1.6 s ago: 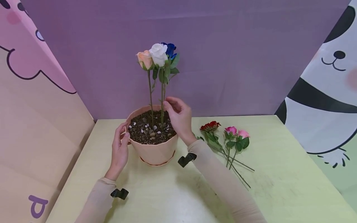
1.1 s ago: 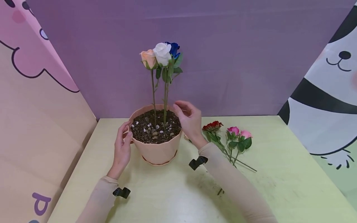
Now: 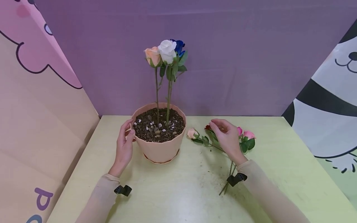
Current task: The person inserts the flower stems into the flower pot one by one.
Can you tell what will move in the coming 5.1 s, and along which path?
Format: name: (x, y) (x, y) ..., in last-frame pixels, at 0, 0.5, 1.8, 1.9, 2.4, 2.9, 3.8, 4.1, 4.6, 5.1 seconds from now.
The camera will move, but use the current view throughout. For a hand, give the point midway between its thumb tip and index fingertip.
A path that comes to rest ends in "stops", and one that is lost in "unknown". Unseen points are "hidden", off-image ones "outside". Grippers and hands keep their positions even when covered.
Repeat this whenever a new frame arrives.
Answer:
light pink rose: (245, 144) (245, 144) (245, 144) (245, 144) (249, 153) (246, 154) (250, 145) (251, 143) (266, 140) (282, 135)
right hand: (216, 122) (227, 131) (249, 145) (249, 146) (248, 149) (246, 150) (247, 143) (248, 140) (256, 134) (269, 129)

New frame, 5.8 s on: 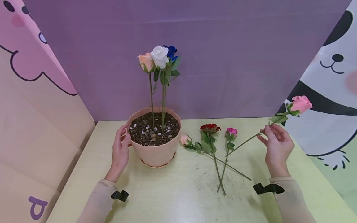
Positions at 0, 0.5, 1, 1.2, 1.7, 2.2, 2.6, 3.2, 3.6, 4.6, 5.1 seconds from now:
light pink rose: (271, 126) (266, 120) (260, 112) (255, 111) (249, 103) (239, 96) (231, 88) (213, 80) (191, 85) (157, 88) (156, 89)
right hand: (270, 125) (265, 120) (258, 113) (255, 112) (248, 106) (239, 100) (229, 94) (213, 88) (191, 95) (164, 106) (163, 110)

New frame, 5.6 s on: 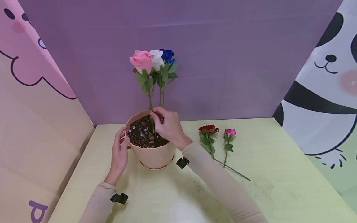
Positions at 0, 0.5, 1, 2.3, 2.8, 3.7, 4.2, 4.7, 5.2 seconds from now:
right hand: (159, 114) (160, 115) (161, 113) (181, 113) (190, 116) (208, 122) (216, 126) (228, 128) (236, 135)

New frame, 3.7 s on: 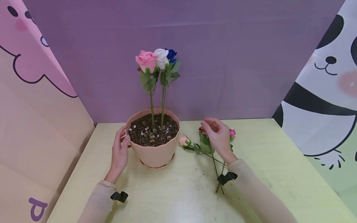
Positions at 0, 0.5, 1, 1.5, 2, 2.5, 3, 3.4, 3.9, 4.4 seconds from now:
magenta rose: (232, 136) (232, 136) (232, 136) (232, 136) (232, 136) (232, 136) (226, 151) (224, 151) (230, 145) (232, 138)
right hand: (208, 122) (216, 126) (228, 128) (236, 135) (237, 146) (232, 151) (229, 156) (230, 156) (234, 150) (236, 140)

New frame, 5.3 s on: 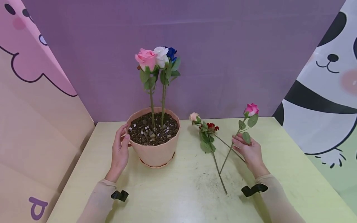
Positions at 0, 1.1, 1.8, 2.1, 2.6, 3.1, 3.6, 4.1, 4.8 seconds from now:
magenta rose: (238, 132) (249, 128) (253, 124) (252, 122) (248, 115) (246, 109) (234, 103) (218, 92) (191, 80)
right hand: (238, 136) (246, 133) (249, 129) (247, 127) (243, 122) (238, 118) (231, 112) (217, 102) (193, 93)

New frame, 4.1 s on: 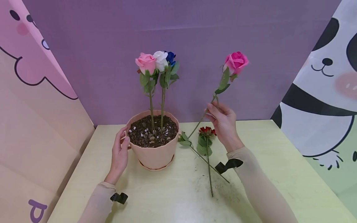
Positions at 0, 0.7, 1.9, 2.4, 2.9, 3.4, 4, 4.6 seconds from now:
magenta rose: (216, 95) (189, 83) (162, 97) (160, 98) stops
right hand: (215, 105) (192, 96) (171, 108) (170, 110) (174, 109) (176, 111) (185, 114) (195, 115)

